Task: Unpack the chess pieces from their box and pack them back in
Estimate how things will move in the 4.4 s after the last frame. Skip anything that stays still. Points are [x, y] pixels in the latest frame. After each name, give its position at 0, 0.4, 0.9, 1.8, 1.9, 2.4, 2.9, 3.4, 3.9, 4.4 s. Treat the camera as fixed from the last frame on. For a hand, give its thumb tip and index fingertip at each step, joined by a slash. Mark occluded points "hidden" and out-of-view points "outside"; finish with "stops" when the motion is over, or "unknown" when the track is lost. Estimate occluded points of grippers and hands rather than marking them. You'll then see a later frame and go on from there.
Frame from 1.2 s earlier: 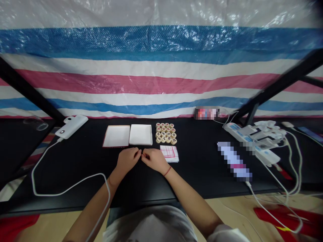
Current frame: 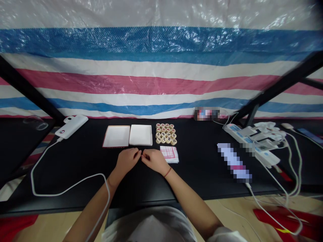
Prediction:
white square box tray: [141, 135] [141, 135] [141, 135] [144, 147] [145, 150] [147, 156] [146, 156] [147, 156] [144, 153] [145, 154]
folded white chessboard sheet with red lines: [170, 154] [170, 154] [170, 154] [169, 157] [170, 157] [150, 155] [147, 156] [147, 156] [144, 152] [145, 152]
left hand: [139, 151]/[136, 158] [139, 151]/[136, 158] [138, 146]/[140, 146] [142, 155]/[142, 156] [143, 158]/[143, 159] [145, 161]/[143, 161] [139, 154]/[142, 144] [134, 150]/[140, 141] [132, 148]/[137, 141] [132, 146]/[137, 140]
right hand: [143, 156]/[145, 160] [143, 156]/[146, 160] [158, 152]/[157, 156] [167, 155]/[165, 155] [169, 154]/[167, 154] [152, 153]/[150, 150] [151, 153]/[146, 149] [144, 160]/[144, 156] [145, 147]/[145, 143] [156, 126]/[156, 125]

